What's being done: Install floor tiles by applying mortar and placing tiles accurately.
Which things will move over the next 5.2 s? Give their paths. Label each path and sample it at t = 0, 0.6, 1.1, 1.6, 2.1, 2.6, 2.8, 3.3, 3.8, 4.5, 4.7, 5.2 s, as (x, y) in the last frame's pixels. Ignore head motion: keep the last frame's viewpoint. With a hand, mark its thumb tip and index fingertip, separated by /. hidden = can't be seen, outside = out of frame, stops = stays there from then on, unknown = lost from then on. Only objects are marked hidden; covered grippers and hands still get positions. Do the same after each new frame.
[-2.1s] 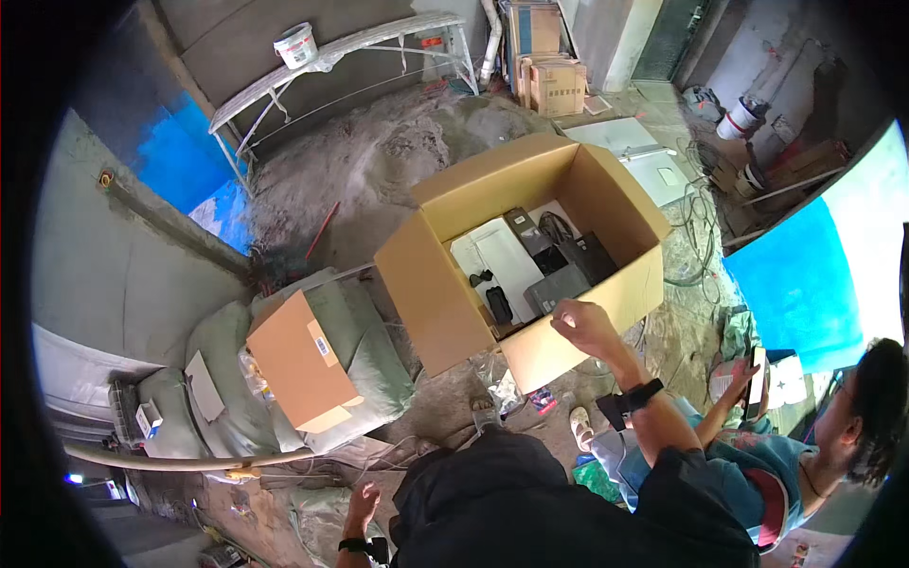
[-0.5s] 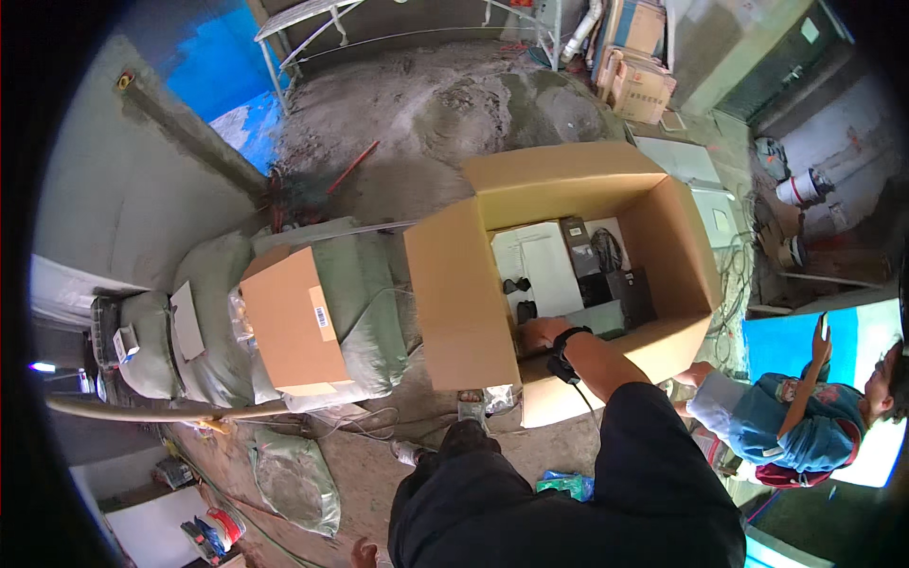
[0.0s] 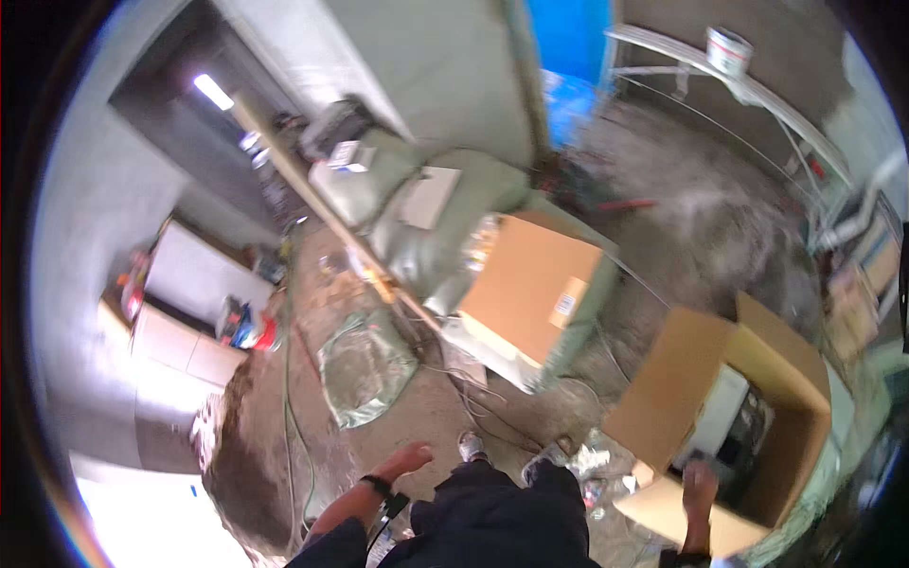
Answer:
white cut tile with dark star pattern: (429, 197) (429, 197) (429, 197) (429, 197) (429, 197) (429, 197) (434, 197) (388, 178) (272, 123) (232, 163) (239, 167) (241, 183)
left hand: (424, 461)/(423, 452) (376, 460)/(377, 456) (355, 499)/(356, 496) (285, 446)/(289, 447) (277, 314)/(277, 312) (271, 230)/(273, 229) (266, 217)/(268, 217) (277, 192)/(280, 192) (257, 135)/(265, 132) (234, 173)/(236, 174) (238, 178)/(239, 181) (241, 192)/(240, 198)
right hand: (684, 466)/(687, 467) (597, 480)/(609, 472) (371, 344)/(380, 339) (354, 232)/(364, 224) (368, 236)/(379, 236) (419, 226)/(430, 237) (429, 227)/(427, 239) (388, 203)/(395, 206) (260, 124)/(271, 120) (286, 134)/(292, 132) (290, 139)/(297, 138) (290, 120)/(295, 118)

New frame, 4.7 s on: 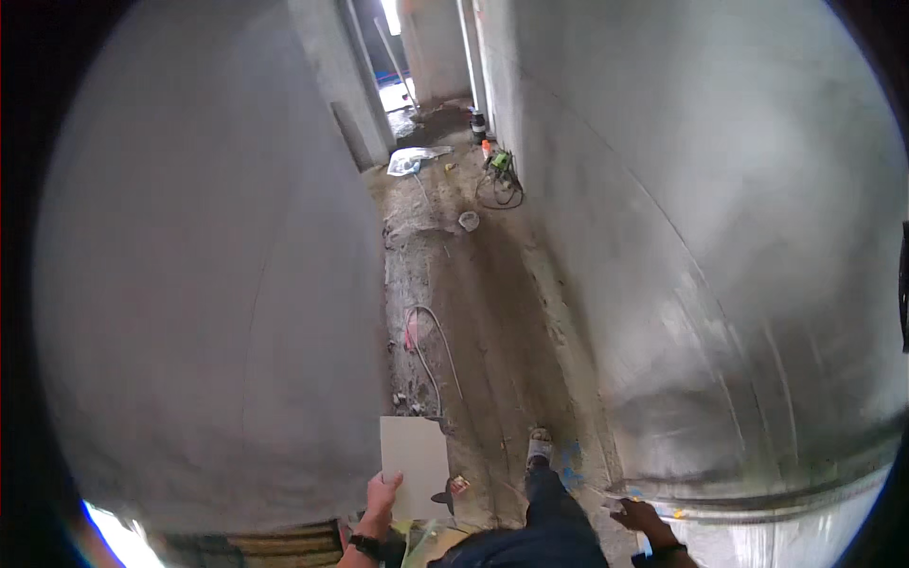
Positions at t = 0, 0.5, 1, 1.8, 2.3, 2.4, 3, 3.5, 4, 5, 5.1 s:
white cut tile with dark star pattern: (415, 467) (380, 377) (397, 126) (425, 69) (432, 61) (439, 61) (440, 44) (434, 51) (410, 45) (401, 57) (400, 59)
left hand: (398, 477)/(397, 474) (370, 394)/(362, 389) (387, 151)/(386, 140) (419, 78)/(422, 81) (417, 69)/(416, 69) (417, 73)/(416, 76) (440, 49)/(445, 52) (434, 51)/(440, 54) (411, 52)/(412, 56) (367, 96)/(367, 99) (365, 97)/(365, 98)
right hand: (609, 516)/(617, 504) (596, 332)/(604, 330) (513, 172)/(515, 172) (438, 70)/(437, 76) (444, 60)/(445, 64) (449, 61)/(450, 63) (443, 49)/(445, 49) (436, 42)/(440, 44) (410, 46)/(413, 49) (405, 58)/(405, 58) (405, 59)/(405, 60)

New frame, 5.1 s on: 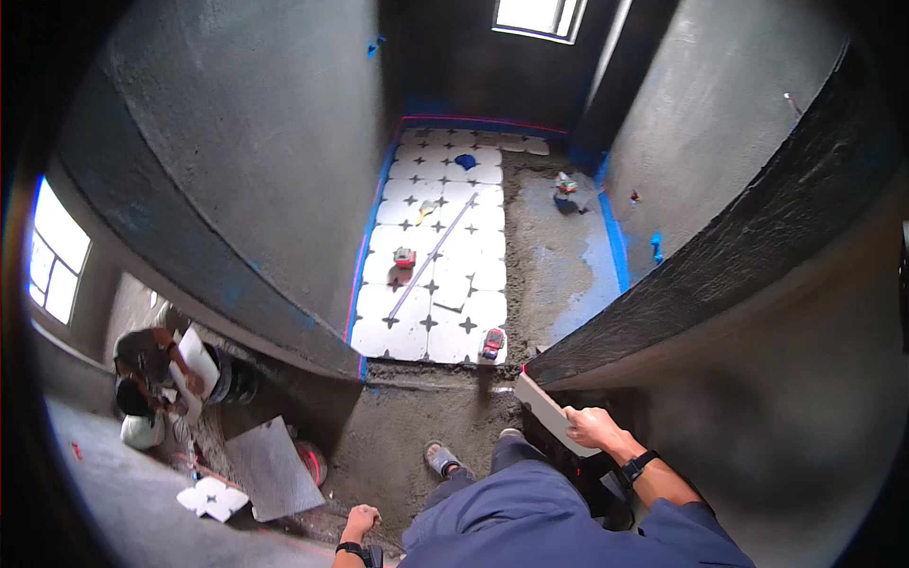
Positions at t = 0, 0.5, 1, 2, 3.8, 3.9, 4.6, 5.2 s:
white cut tile with dark star pattern: (552, 413) (551, 431) (554, 438) (551, 430) (605, 274) (610, 267) (576, 105) (569, 125)
left hand: (375, 510)/(377, 517) (355, 466)/(355, 472) (360, 480)/(355, 486) (359, 469)/(354, 476) (493, 187)/(488, 190) (501, 181)/(496, 184) (566, 102)/(566, 105) (551, 117)/(549, 121)
right hand: (571, 429)/(571, 417) (569, 440)/(569, 435) (567, 446)/(567, 441) (562, 440)/(561, 435) (618, 279)/(613, 284) (623, 272)/(619, 277) (592, 103)/(588, 110) (580, 127)/(578, 131)

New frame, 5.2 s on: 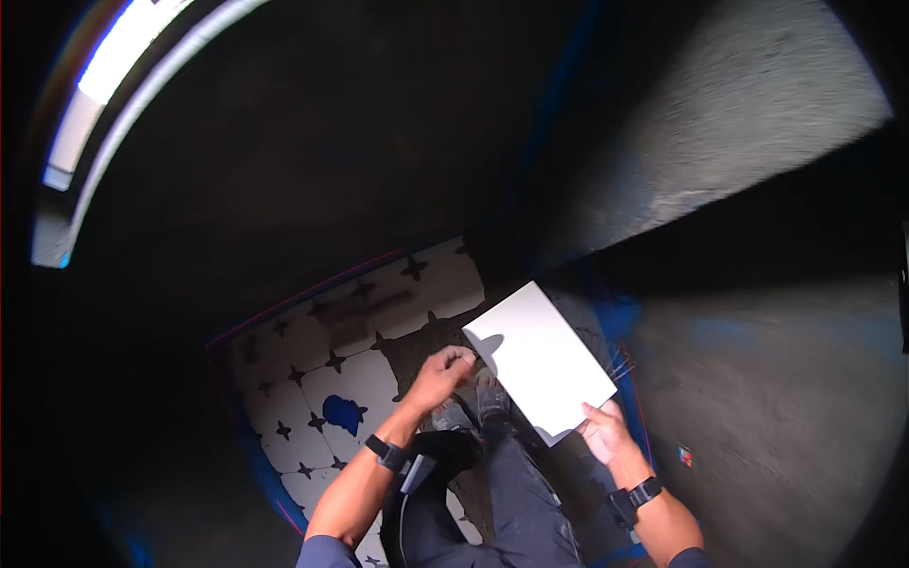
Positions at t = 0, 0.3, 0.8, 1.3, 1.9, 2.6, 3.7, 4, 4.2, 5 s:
white cut tile with dark star pattern: (540, 361) (528, 312) (510, 282) (513, 274) (513, 274) (509, 272) stops
left hand: (471, 360)/(472, 362) (428, 322)/(426, 320) (469, 298)/(469, 290) (494, 316)/(491, 291) (488, 322)/(494, 299) stops
right hand: (586, 404)/(577, 388) (556, 339)/(553, 330) (527, 308)/(526, 301) (526, 297)/(525, 292) (527, 303)/(524, 311) (501, 294)/(502, 276) stops

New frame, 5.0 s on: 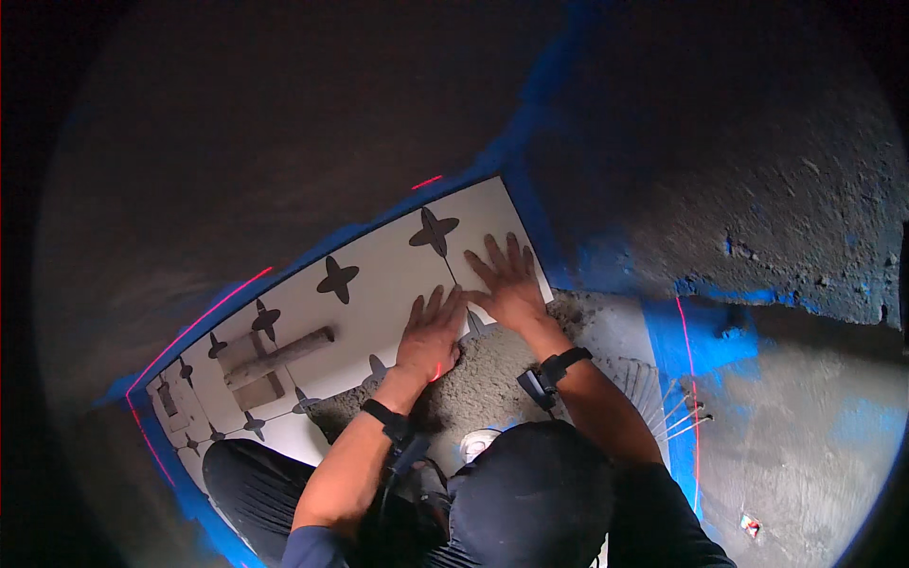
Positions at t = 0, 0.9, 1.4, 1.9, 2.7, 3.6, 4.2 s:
left hand: (455, 348)/(463, 297) (459, 346)/(469, 296) (473, 351)/(486, 308) (478, 332)/(493, 307) (470, 364)/(485, 322) (457, 356)/(472, 310) (452, 346)/(474, 305)
right hand: (470, 295)/(473, 253) (472, 294)/(474, 253) (505, 300)/(508, 278) (574, 378)/(573, 371) (530, 319)/(526, 312) stops

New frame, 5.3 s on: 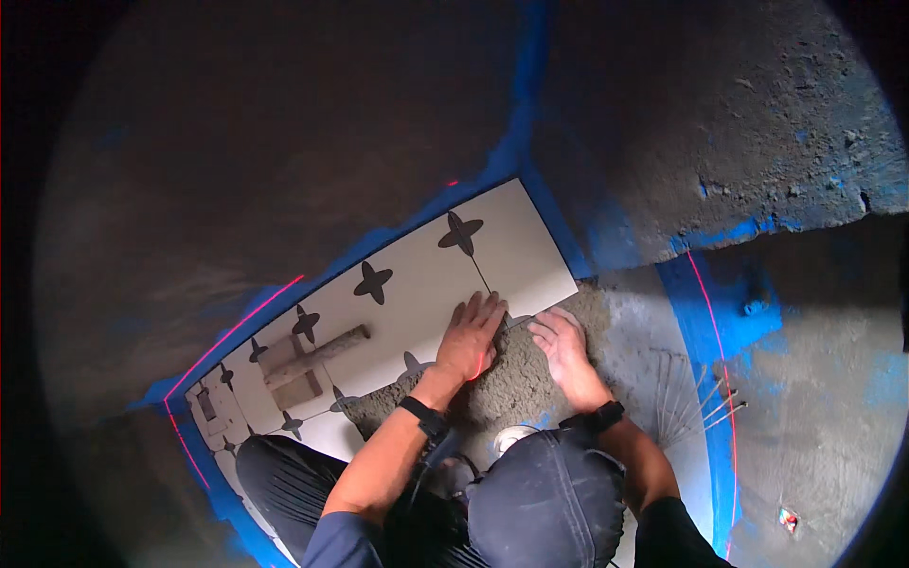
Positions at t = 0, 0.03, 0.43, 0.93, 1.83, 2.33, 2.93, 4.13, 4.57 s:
white cut tile with dark star pattern: (516, 247) (517, 247) (516, 246) (653, 474) hidden outside outside hidden hidden
left hand: (489, 346)/(503, 302) (490, 347)/(503, 302) (480, 340)/(489, 296) (311, 535)/(304, 476) unknown
right hand: (551, 313)/(550, 307) (551, 313)/(550, 307) (542, 293)/(540, 297) (686, 532)/(678, 551) unknown

